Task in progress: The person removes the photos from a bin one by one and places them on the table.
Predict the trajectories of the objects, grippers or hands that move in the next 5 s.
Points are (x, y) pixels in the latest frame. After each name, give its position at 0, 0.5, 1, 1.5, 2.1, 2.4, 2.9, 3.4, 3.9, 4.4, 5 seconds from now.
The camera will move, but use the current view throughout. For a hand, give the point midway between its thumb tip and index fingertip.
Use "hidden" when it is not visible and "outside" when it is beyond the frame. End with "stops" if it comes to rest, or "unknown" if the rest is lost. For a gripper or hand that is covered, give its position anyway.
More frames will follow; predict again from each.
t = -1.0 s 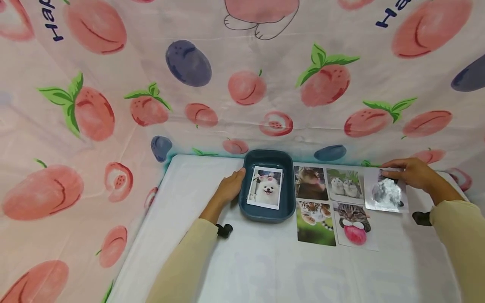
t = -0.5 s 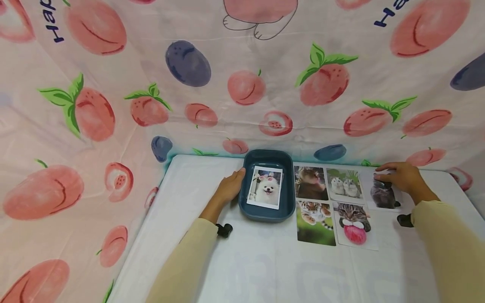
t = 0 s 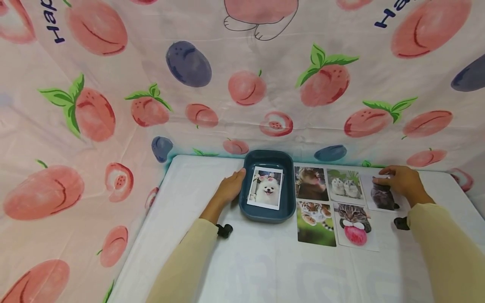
white fluffy dog photo: (265, 188) (265, 188) (265, 188) (265, 188) (264, 197) (265, 197) (262, 195) (265, 194) (274, 188) (342, 198) (413, 235)
right hand: (377, 178) (371, 169) (314, 152) (261, 163) (258, 173) (258, 177) (263, 174) (264, 175) (273, 166) (340, 173) (404, 207)

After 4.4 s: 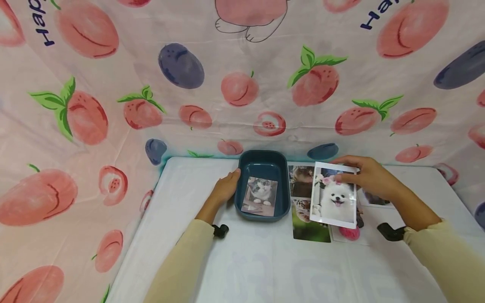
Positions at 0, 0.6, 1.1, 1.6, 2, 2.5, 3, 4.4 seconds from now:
white fluffy dog photo: (334, 194) (403, 228) (395, 237) (391, 237) (390, 237) (394, 232) stops
right hand: (332, 171) (394, 202) (385, 212) (383, 213) (384, 215) (357, 192) (278, 159) (250, 184)

